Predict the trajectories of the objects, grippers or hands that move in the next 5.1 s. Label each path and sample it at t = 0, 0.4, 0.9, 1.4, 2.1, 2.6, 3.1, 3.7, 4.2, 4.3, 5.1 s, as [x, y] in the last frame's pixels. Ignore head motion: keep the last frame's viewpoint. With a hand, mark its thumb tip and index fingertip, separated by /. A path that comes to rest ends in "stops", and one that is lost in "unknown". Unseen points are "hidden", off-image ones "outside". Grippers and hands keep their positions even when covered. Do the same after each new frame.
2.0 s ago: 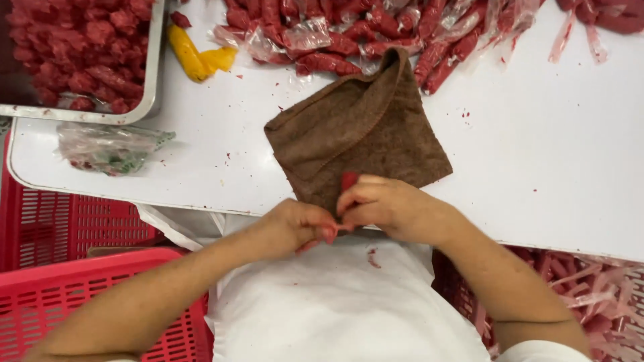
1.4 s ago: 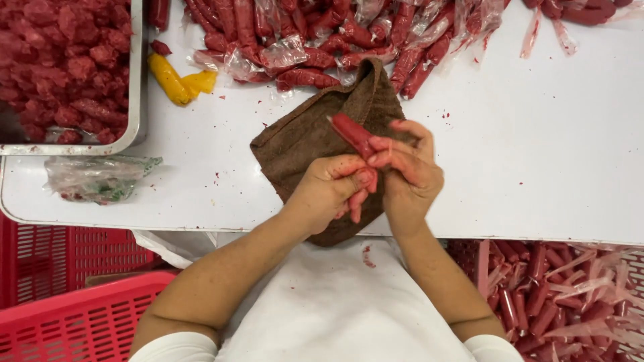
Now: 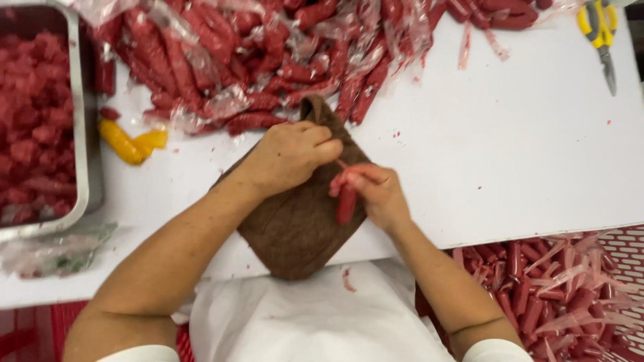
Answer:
red sausage in clear casing: [346, 202] [486, 16] hidden hidden hidden hidden hidden hidden hidden hidden hidden
red sausage in clear casing: [369, 90] [364, 95] [320, 178] [292, 195] [252, 205] [183, 251] [81, 350] [191, 190] [284, 204] [284, 204] [299, 172]
left hand: [330, 148]/[336, 146] [362, 115]/[347, 72] [348, 154]/[354, 125] [290, 210]/[288, 196] [257, 220]/[257, 174] [200, 280]/[219, 244] [67, 361]/[105, 343] [144, 165]/[146, 162] [265, 260]/[287, 249] [288, 253]/[292, 259] [314, 203]/[315, 220]
right hand: [341, 175]/[338, 179] [483, 25]/[482, 13] [364, 130]/[344, 106] [320, 204]/[315, 148] [245, 203]/[261, 192] [185, 241]/[191, 225] outside [202, 184]/[198, 194] [271, 236]/[271, 228] [280, 249]/[274, 244] [319, 198]/[314, 209]

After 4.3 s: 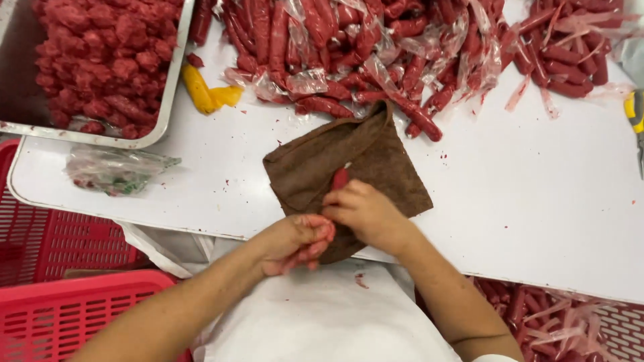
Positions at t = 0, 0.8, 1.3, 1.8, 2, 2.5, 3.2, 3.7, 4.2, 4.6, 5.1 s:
red sausage in clear casing: [340, 185] [374, 157] [375, 211] [380, 201] [387, 200] [393, 211] hidden hidden hidden hidden hidden
red sausage in clear casing: [419, 119] [419, 119] [419, 119] [419, 119] [419, 119] [419, 119] [422, 123] [391, 194] [351, 192] [325, 200] [299, 215]
left hand: [331, 231]/[333, 238] [378, 190]/[375, 205] [381, 232]/[364, 208] [381, 200]/[385, 200] [398, 207]/[407, 187] [379, 201]/[384, 208] [399, 102]/[413, 99] [427, 164]/[430, 158] [354, 208]/[346, 194] [338, 208]/[327, 208] [307, 241]/[306, 236]
right hand: [331, 224]/[323, 219] [392, 184]/[383, 193] [372, 217]/[366, 214] [370, 197]/[377, 188] [383, 199]/[372, 192] [376, 204]/[365, 197] [447, 173]/[431, 161] [441, 141]/[421, 129] [396, 189]/[411, 148] [343, 199]/[352, 195] [338, 177]/[344, 175]

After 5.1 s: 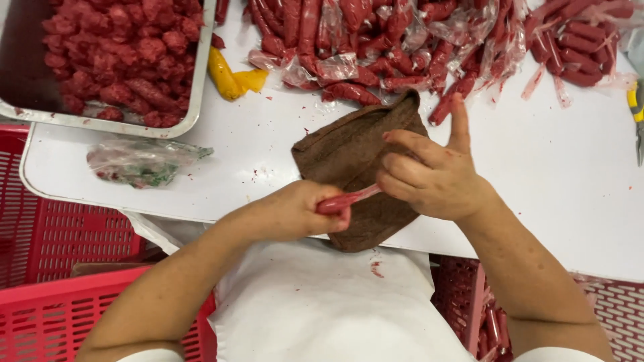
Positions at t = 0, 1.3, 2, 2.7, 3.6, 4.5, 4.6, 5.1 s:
red sausage in clear casing: [335, 203] [318, 136] [383, 216] [409, 169] [410, 185] [535, 71] stops
red sausage in clear casing: hidden hidden hidden hidden hidden [441, 115] [427, 151] [448, 74]
red sausage in clear casing: [450, 101] [450, 101] [450, 101] [450, 101] [450, 101] [460, 101] [459, 105] [431, 112]
left hand: [346, 229]/[343, 223] [313, 104]/[319, 97] [377, 252]/[373, 262] [423, 196]/[422, 211] [428, 181]/[434, 182] [456, 123]/[474, 89] [439, 152]/[456, 111] [353, 140]/[361, 77]
right hand: [381, 164]/[384, 162] [308, 113]/[286, 73] [406, 249]/[390, 256] [442, 194]/[436, 200] [409, 179]/[423, 174] [466, 163]/[448, 145] [475, 148]/[445, 128] [451, 121]/[444, 105]

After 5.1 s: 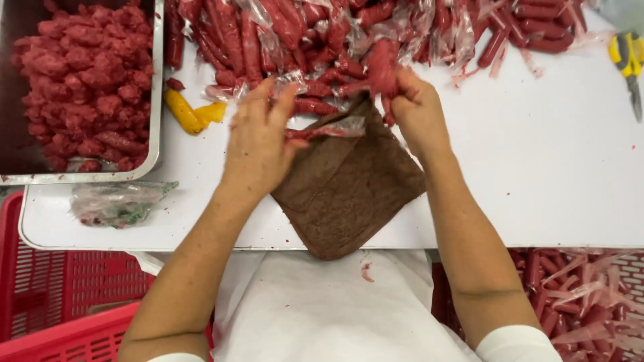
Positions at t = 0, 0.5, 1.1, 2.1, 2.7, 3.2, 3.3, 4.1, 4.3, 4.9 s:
red sausage in clear casing: [381, 68] [359, 157] [316, 176] [162, 262] [257, 142] [330, 183] [329, 188] [363, 163] [367, 198] [373, 181]
red sausage in clear casing: [300, 134] [276, 129] stops
red sausage in clear casing: [388, 106] [402, 100] stops
left hand: [307, 146]/[295, 88] [357, 164]/[353, 171] [334, 182]/[310, 192] [171, 252]/[194, 247] [241, 131]/[247, 129] [307, 237]/[320, 225] [330, 238]/[330, 243] [374, 184]/[374, 197] [379, 205]/[367, 195] [363, 201]/[353, 178]
right hand: [397, 111]/[384, 97] [416, 156]/[379, 122] [353, 161]/[350, 173] outside/[228, 73] [276, 149]/[280, 167] [327, 215]/[320, 207] [328, 233]/[320, 226] [384, 177]/[382, 185] [370, 196]/[369, 203] [358, 181]/[373, 166]

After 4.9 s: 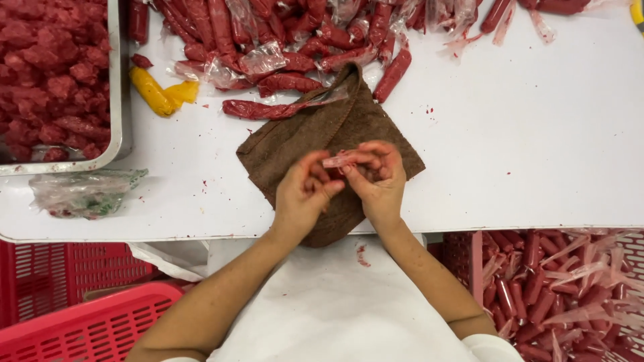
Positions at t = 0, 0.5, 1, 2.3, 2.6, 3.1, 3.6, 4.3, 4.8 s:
red sausage in clear casing: [357, 166] [344, 201] outside hidden hidden hidden hidden hidden hidden
red sausage in clear casing: [254, 111] [254, 111] [274, 121] [265, 180] [263, 187] [247, 215] [114, 253] [178, 142] [301, 187]
left hand: [347, 187]/[336, 163] [340, 166]/[349, 171] [267, 124]/[259, 92] [291, 182]/[271, 190] [288, 195]/[280, 190] [277, 225]/[262, 221] [155, 240]/[178, 234] [177, 129]/[188, 132] [273, 222]/[296, 235]
right hand: [342, 166]/[357, 150] [344, 178]/[335, 186] outside [315, 158]/[311, 170] [303, 171]/[305, 177] [296, 156]/[312, 164] [199, 107]/[200, 89] [227, 142]/[220, 157] [292, 222]/[287, 218]

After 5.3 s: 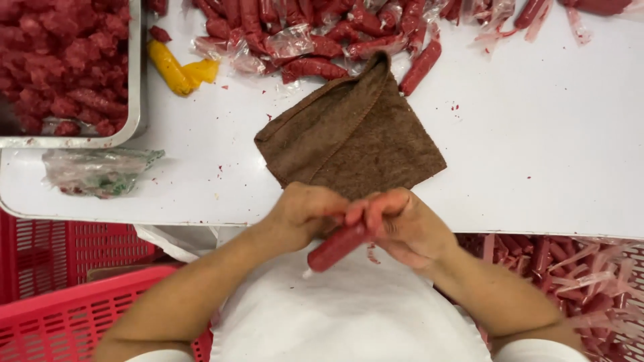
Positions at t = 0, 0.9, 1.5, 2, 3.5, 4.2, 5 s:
red sausage in clear casing: [337, 247] [352, 186] [356, 165] [357, 182] [568, 35] stops
red sausage in clear casing: [421, 67] [421, 67] [421, 67] [421, 67] [353, 170] [344, 191] [200, 224]
left hand: [346, 220]/[353, 214] [366, 222]/[355, 178] [347, 175]/[337, 147] [347, 119]/[352, 125] [352, 186]/[343, 178] [344, 207]/[348, 164] [168, 228]/[188, 213]
right hand: [369, 231]/[368, 231] [357, 184]/[358, 190] [349, 162]/[373, 140] [362, 149]/[351, 156] [506, 156]/[483, 118] [337, 186]/[345, 184] outside

